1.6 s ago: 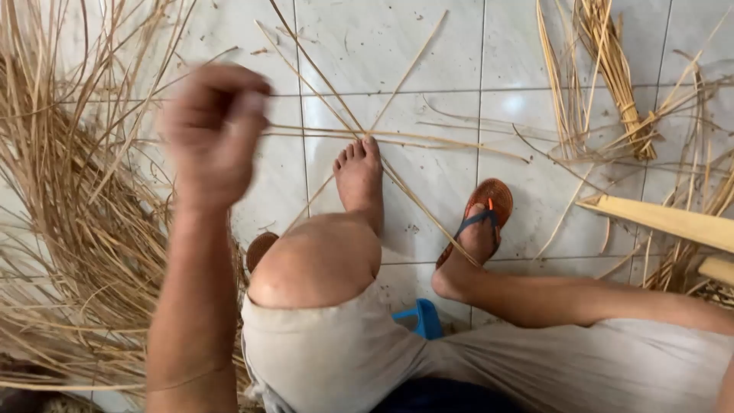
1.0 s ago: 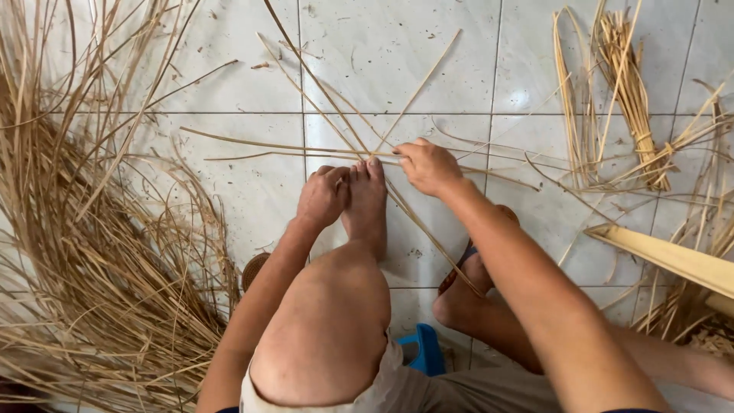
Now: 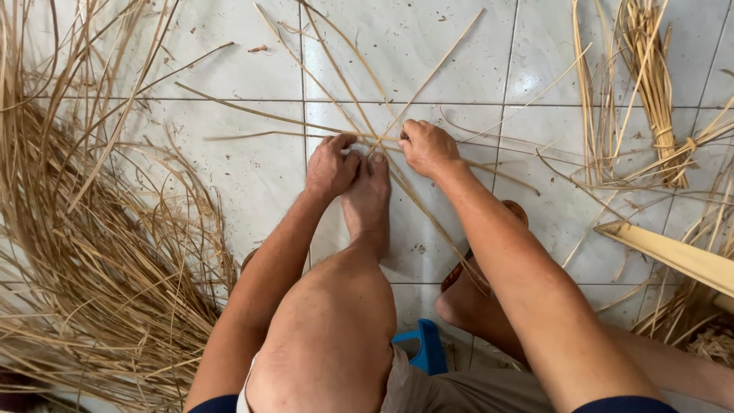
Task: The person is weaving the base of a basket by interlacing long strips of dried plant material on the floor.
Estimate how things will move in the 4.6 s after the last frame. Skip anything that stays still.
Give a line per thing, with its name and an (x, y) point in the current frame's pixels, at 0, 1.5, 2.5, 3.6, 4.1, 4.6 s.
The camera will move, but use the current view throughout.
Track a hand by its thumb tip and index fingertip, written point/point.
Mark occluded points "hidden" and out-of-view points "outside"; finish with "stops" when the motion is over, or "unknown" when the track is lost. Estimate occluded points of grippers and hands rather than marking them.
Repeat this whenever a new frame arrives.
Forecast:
crossed dried strips forming basket base: (377, 141) (400, 35) (388, 27) (378, 146) (381, 157) (385, 157)
left hand: (356, 155)/(355, 142) (362, 112)/(351, 98) (383, 147)/(371, 113) (342, 235)/(324, 202) (352, 160)/(357, 145) (361, 159)/(363, 148)
right hand: (403, 145)/(407, 141) (418, 57)/(424, 61) (425, 29)/(430, 31) (388, 169)/(394, 165) (391, 180)/(394, 177) (391, 172)/(391, 159)

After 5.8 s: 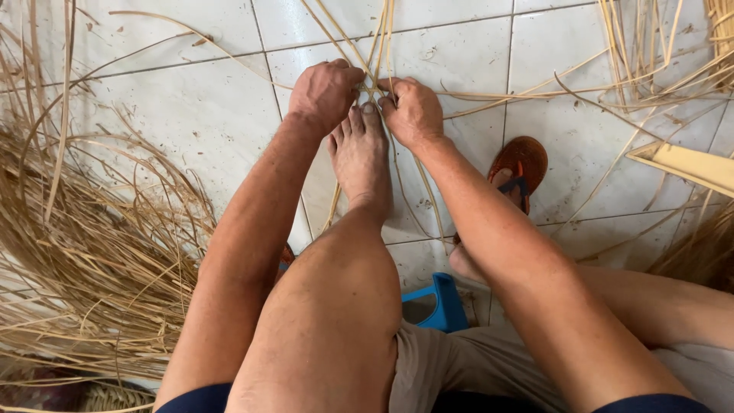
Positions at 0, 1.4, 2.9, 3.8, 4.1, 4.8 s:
left hand: (353, 88)/(355, 87) (352, 101)/(363, 87) (358, 101)/(368, 89) (358, 97)/(373, 82) (364, 84)/(367, 81) (355, 72)/(362, 51)
right hand: (383, 99)/(378, 83) (395, 106)/(378, 89) (389, 110)/(381, 98) (401, 115)/(375, 93) (402, 111)/(382, 91) (390, 64)/(397, 66)

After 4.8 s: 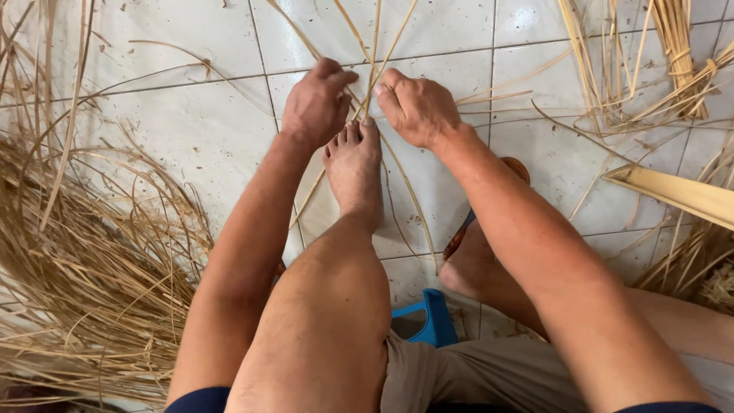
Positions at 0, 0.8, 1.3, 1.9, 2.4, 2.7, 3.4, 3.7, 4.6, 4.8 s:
left hand: (348, 96)/(355, 78) (348, 87)/(349, 90) (304, 71)/(308, 67) (345, 93)/(333, 73) (352, 94)/(351, 85) (354, 113)/(357, 102) (348, 109)/(351, 105) (348, 118)/(353, 107) (358, 111)/(351, 112) (358, 111)/(352, 112)
right hand: (380, 89)/(387, 92) (375, 111)/(390, 116) (375, 92)/(370, 91) (373, 79)/(364, 74) (375, 83)/(366, 79) (373, 103)/(354, 96) (382, 106)/(371, 95) (382, 108)/(382, 111) (391, 109)/(370, 109) (391, 109)/(373, 111)

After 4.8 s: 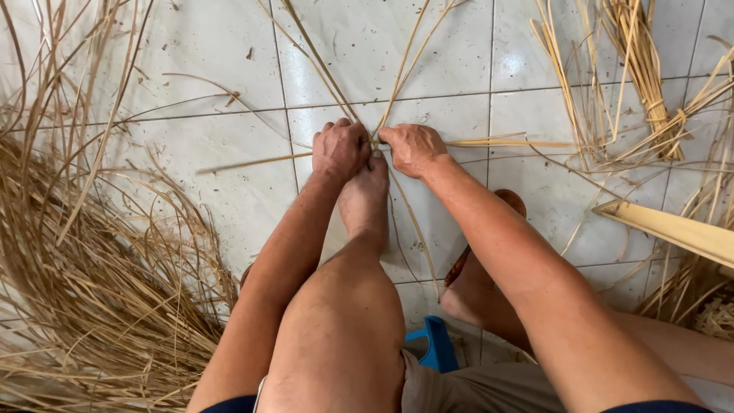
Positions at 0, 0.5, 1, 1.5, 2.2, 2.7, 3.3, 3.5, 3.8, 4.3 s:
left hand: (367, 144)/(361, 144) (355, 142)/(358, 146) (352, 145)/(361, 144) (352, 145)/(353, 148) (349, 143)/(353, 144) (353, 151)/(340, 144) (358, 153)/(348, 144) (358, 151)/(351, 137) (351, 140)/(360, 133) (350, 139)/(347, 128)
right hand: (399, 143)/(381, 144) (392, 153)/(387, 150) (390, 163)/(381, 152) (391, 163)/(379, 148) (388, 171)/(372, 151) (386, 169)/(362, 146) (377, 168)/(367, 152) (379, 165)/(367, 154) (381, 170)/(369, 155) (377, 171)/(366, 155)

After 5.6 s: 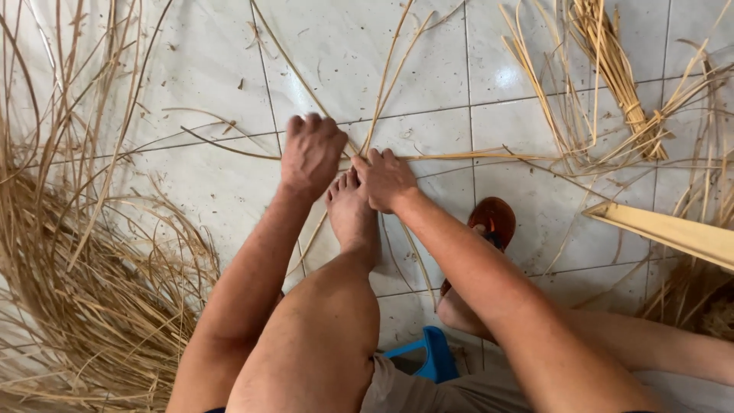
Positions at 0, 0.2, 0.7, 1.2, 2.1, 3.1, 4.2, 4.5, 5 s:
left hand: (338, 149)/(337, 150) (343, 173)/(340, 169) (344, 170)/(349, 164) (354, 163)/(352, 162) (350, 159)/(349, 150) (360, 147)/(362, 134) (359, 140)/(361, 137) (357, 141)/(355, 137) (331, 157)/(335, 160)
right hand: (373, 187)/(360, 167) (370, 187)/(356, 166) (386, 194)/(366, 165) (383, 188)/(370, 169) (385, 194)/(363, 167) (384, 203)/(362, 162) (377, 210)/(363, 161) (379, 209)/(362, 161) (386, 205)/(363, 163)

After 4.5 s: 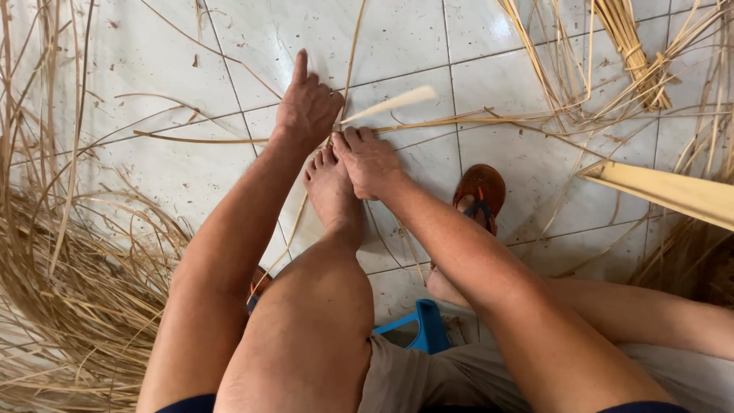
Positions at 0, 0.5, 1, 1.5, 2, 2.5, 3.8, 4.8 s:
thin dried strip with dark end: (555, 135) (555, 135) (555, 135) (555, 135) (555, 135) (555, 135) (555, 135) (687, 64)
left hand: (329, 114)/(327, 110) (302, 135)/(307, 137) (311, 143)/(315, 156) (322, 121)/(323, 123) (320, 130)/(327, 127) (320, 139)/(324, 139) (323, 146)/(324, 141) (319, 153)/(326, 135)
right hand: (360, 185)/(336, 136) (367, 181)/(339, 138) (361, 174)/(343, 145) (357, 174)/(339, 147) (367, 154)/(339, 133) (355, 146)/(349, 135) (401, 97)/(398, 90) outside

